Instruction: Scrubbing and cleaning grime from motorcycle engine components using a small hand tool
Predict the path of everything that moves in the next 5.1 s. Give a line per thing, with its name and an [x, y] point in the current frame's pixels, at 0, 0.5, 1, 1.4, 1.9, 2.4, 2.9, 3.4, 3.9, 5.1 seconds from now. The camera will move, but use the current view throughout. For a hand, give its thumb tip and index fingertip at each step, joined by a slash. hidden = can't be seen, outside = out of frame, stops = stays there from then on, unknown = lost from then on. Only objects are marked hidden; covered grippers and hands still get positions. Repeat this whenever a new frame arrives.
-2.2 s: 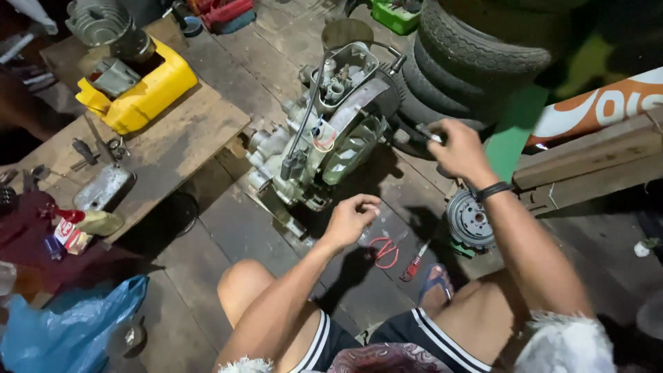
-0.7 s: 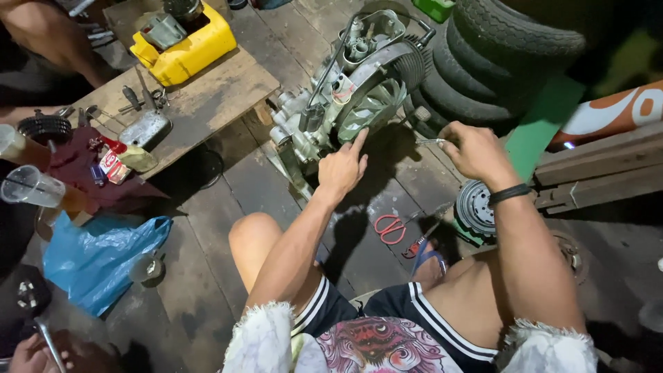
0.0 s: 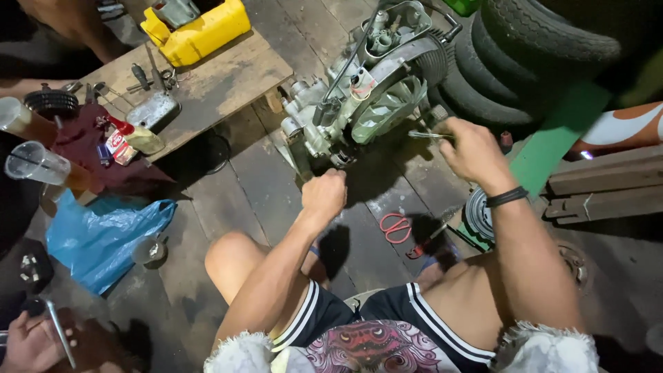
small metal scraper tool: [432, 136] [386, 134] [384, 131] [383, 130] [379, 137] [363, 156] [379, 136] [387, 129] [379, 135] [375, 140]
left hand: [341, 187]/[339, 183] [352, 210]/[354, 192] [364, 218]/[364, 200] [367, 220]/[367, 201] [367, 214]/[367, 196] [370, 214]/[367, 199] [370, 216]/[369, 200] [371, 218]/[373, 199] stops
right hand: [442, 147]/[440, 135] [385, 133]/[394, 141] [383, 133]/[392, 141] [381, 129]/[391, 140] [380, 138]/[381, 140] [363, 155]/[366, 158] [378, 136]/[385, 141] [386, 128]/[396, 136] [377, 135]/[388, 144] [373, 137]/[377, 141]

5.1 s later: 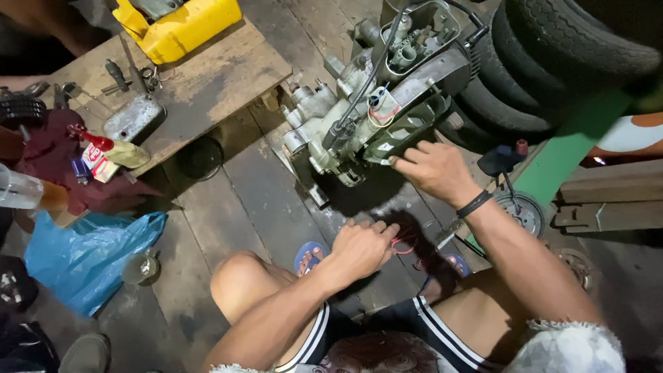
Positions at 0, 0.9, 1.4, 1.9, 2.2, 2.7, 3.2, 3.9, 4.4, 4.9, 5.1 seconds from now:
small metal scraper tool: [397, 163] [410, 158] [402, 163] [404, 160] [410, 150] [407, 146] [408, 152] [404, 153] [400, 154] stops
right hand: [395, 159]/[400, 163] [412, 157]/[425, 163] [403, 161]/[411, 166] [402, 160]/[411, 166] [414, 148]/[419, 151] [404, 145]/[405, 143] [406, 150]/[410, 150] [403, 152]/[412, 158] [398, 153]/[407, 160] stops

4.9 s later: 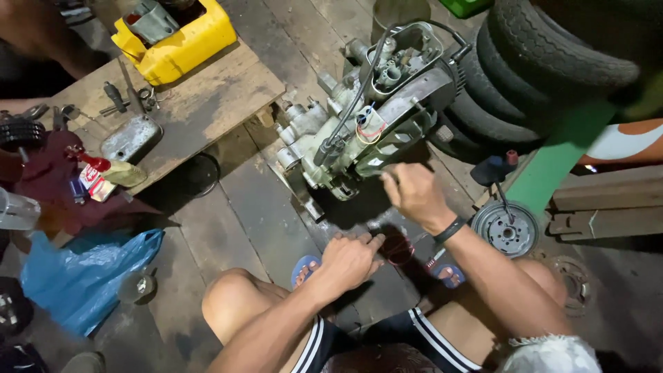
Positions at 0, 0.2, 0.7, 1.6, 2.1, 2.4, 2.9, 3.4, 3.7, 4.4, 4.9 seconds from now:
right hand: [384, 173]/[391, 174] [388, 171]/[395, 173] [392, 166]/[399, 167] [381, 170]/[387, 171] [378, 173]/[384, 174] [384, 172]/[394, 175] [384, 177]/[393, 179] [397, 169]/[406, 171] [385, 175]/[393, 179] [387, 177]/[394, 179] [392, 170]/[400, 173]

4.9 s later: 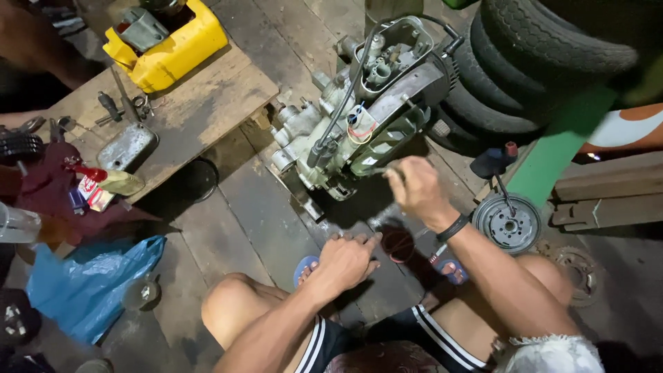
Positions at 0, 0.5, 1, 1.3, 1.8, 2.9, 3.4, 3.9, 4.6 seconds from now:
small metal scraper tool: [388, 171] [383, 189] [399, 171] [389, 175] [392, 169] [407, 175] [393, 172] [367, 185] [388, 175]
right hand: [389, 170]/[396, 172] [382, 193]/[378, 188] [398, 175]/[408, 178] [392, 179]/[403, 186] [395, 170]/[404, 176] [414, 172]/[426, 187] [396, 170]/[408, 184] [364, 184]/[369, 187] [394, 179]/[387, 174]

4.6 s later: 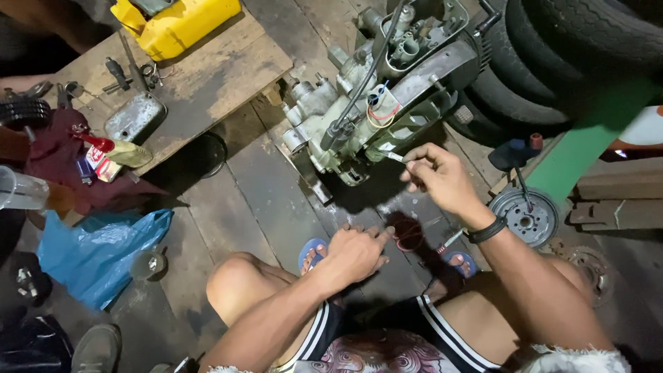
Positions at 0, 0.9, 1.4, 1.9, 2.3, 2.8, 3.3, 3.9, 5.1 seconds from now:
small metal scraper tool: [407, 161] [409, 152] [408, 156] [403, 158] [382, 172] [459, 162] [456, 158] [477, 140] [482, 187]
left hand: [382, 259]/[387, 231] [384, 259]/[389, 228] [387, 261]/[392, 233] [386, 260]/[392, 231] [386, 253]/[390, 224] [392, 252]/[393, 221] [399, 268]/[413, 236] [388, 244]/[388, 223] [374, 163]/[370, 150]
right hand: [413, 165]/[406, 160] [409, 156]/[411, 153] [406, 157]/[405, 156] [398, 159]/[402, 160] [380, 177]/[382, 176] [462, 172]/[464, 162] [466, 159]/[462, 161] [489, 138]/[486, 138] [475, 191]/[478, 185]

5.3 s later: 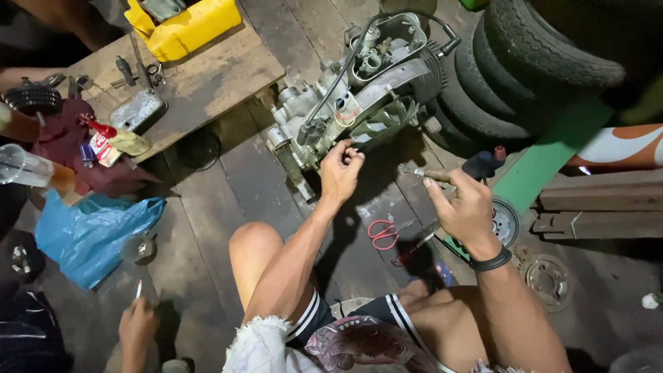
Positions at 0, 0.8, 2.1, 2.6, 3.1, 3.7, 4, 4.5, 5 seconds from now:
small metal scraper tool: [433, 176] [438, 173] [434, 173] [442, 166] [382, 158] [373, 156] [369, 160] stops
left hand: [363, 157]/[357, 146] [373, 176]/[367, 168] [365, 167]/[356, 149] [369, 171]/[362, 154] [367, 234]/[360, 222] [371, 236]/[370, 218] [372, 234]/[368, 222] stops
right hand: [430, 179]/[431, 174] [440, 176]/[440, 173] [433, 176]/[433, 175] [439, 168]/[440, 166] [381, 159]/[380, 161] [369, 153]/[369, 160] [364, 156]/[367, 163] stops

